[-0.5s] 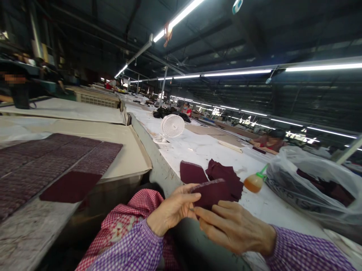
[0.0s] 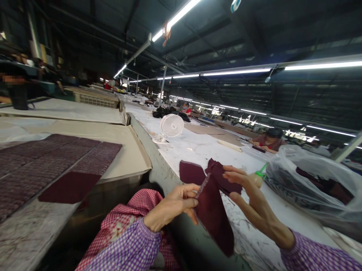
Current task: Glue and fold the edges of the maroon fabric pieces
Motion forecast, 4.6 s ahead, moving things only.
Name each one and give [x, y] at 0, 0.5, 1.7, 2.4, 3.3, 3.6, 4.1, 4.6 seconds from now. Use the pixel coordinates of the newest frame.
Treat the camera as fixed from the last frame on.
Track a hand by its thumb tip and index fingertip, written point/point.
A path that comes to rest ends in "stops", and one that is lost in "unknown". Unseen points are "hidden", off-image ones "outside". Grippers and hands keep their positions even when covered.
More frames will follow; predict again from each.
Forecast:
maroon fabric piece: [215, 213] [229, 215] [225, 211] [224, 212] [215, 211] [212, 211] stops
left hand: [205, 204]/[212, 197] [205, 180]/[210, 184] [213, 192]/[216, 193] [213, 193]/[215, 196] [202, 193]/[201, 198] [198, 190]/[198, 192] [196, 190]/[196, 196] [196, 185]/[197, 188]
right hand: [228, 193]/[223, 176] [220, 194]/[217, 182] [224, 191]/[221, 193] [227, 194]/[215, 190] [221, 200]/[206, 194] [220, 201]/[205, 194] [219, 197]/[198, 192] [212, 196]/[195, 191]

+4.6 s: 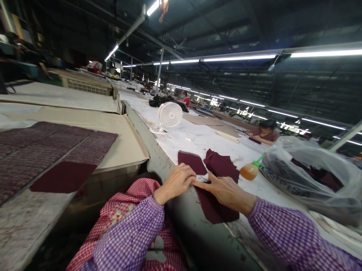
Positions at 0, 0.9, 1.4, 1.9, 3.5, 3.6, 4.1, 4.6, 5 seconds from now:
maroon fabric piece: [216, 205] [224, 170] [228, 171] stops
maroon fabric piece: [192, 161] [194, 161] [191, 157] [207, 153] [205, 156] [205, 157] [206, 169] [230, 151] [217, 165]
maroon fabric piece: hidden hidden hidden hidden [183, 181] [180, 181] [180, 186] [198, 157] [193, 160]
left hand: [195, 175]/[196, 178] [189, 162]/[191, 162] [201, 167]/[198, 169] [194, 168]/[194, 169] [193, 149]/[192, 149] [192, 149]/[191, 149] [189, 147]/[185, 156] [184, 139]/[187, 143] [182, 142]/[183, 144]
right hand: [211, 186]/[195, 181] [225, 157]/[222, 154] [195, 159]/[197, 162] [218, 139]/[218, 142] [210, 141]/[206, 139] [210, 141]/[207, 142] [205, 143]/[209, 147] [229, 135]/[226, 139] [209, 145]/[203, 152]

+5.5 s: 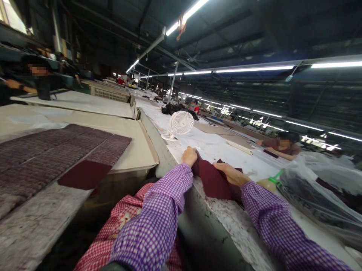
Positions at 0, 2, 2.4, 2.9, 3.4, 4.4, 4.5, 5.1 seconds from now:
maroon fabric piece: [214, 181] [238, 176] [221, 201] [236, 233] [237, 236] [236, 236] [237, 236] [237, 234]
right hand: [211, 166]/[209, 168] [245, 158]/[245, 162] [220, 227]/[221, 221] [242, 209]/[237, 200] [248, 206]/[246, 206] [246, 208]/[242, 209] [247, 211]/[241, 209] [247, 213]/[234, 210]

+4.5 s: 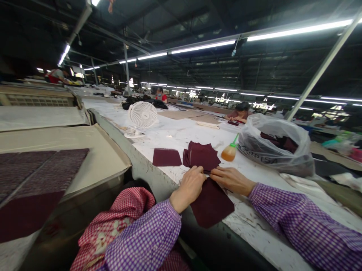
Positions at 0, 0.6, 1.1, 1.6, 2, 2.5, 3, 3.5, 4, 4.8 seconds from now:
maroon fabric piece: [212, 203] [209, 202] [206, 203] [204, 204] [204, 203] [204, 204] [200, 163] [199, 160] [202, 153] [202, 153]
maroon fabric piece: [167, 157] [167, 157] [167, 157] [167, 157] [167, 157] [167, 157] [167, 157] [167, 157] [169, 155] [204, 189]
left hand: [203, 178]/[206, 182] [193, 179]/[196, 182] [190, 184]/[192, 186] [188, 177]/[191, 180] [186, 181]/[187, 185] [176, 171]/[179, 171] [169, 164]/[170, 165] [167, 163]/[169, 163] [168, 160]/[171, 161] [200, 161]/[200, 167]
right hand: [216, 180]/[212, 180] [214, 181]/[205, 183] [214, 181]/[203, 184] [212, 180]/[194, 181] [211, 180]/[193, 181] [205, 182]/[184, 181] [200, 157]/[202, 158] [200, 158]/[197, 156] [201, 143]/[203, 139] [208, 181]/[200, 159]

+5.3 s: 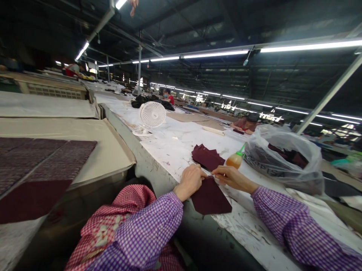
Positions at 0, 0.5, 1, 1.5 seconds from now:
left hand: [202, 176]/[206, 179] [203, 177]/[206, 179] [203, 177]/[207, 180] [191, 178]/[194, 182]
right hand: [214, 175]/[212, 177] [214, 177]/[214, 180] [220, 179]/[208, 177] [215, 183]/[203, 181]

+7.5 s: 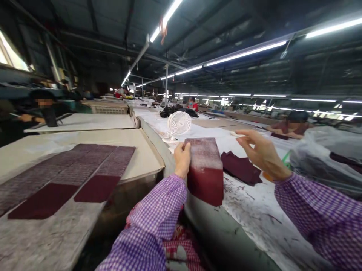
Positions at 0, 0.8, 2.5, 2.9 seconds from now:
right hand: [237, 141]/[233, 135] [208, 134]/[205, 132] [199, 161]/[196, 162] [199, 159]/[198, 164]

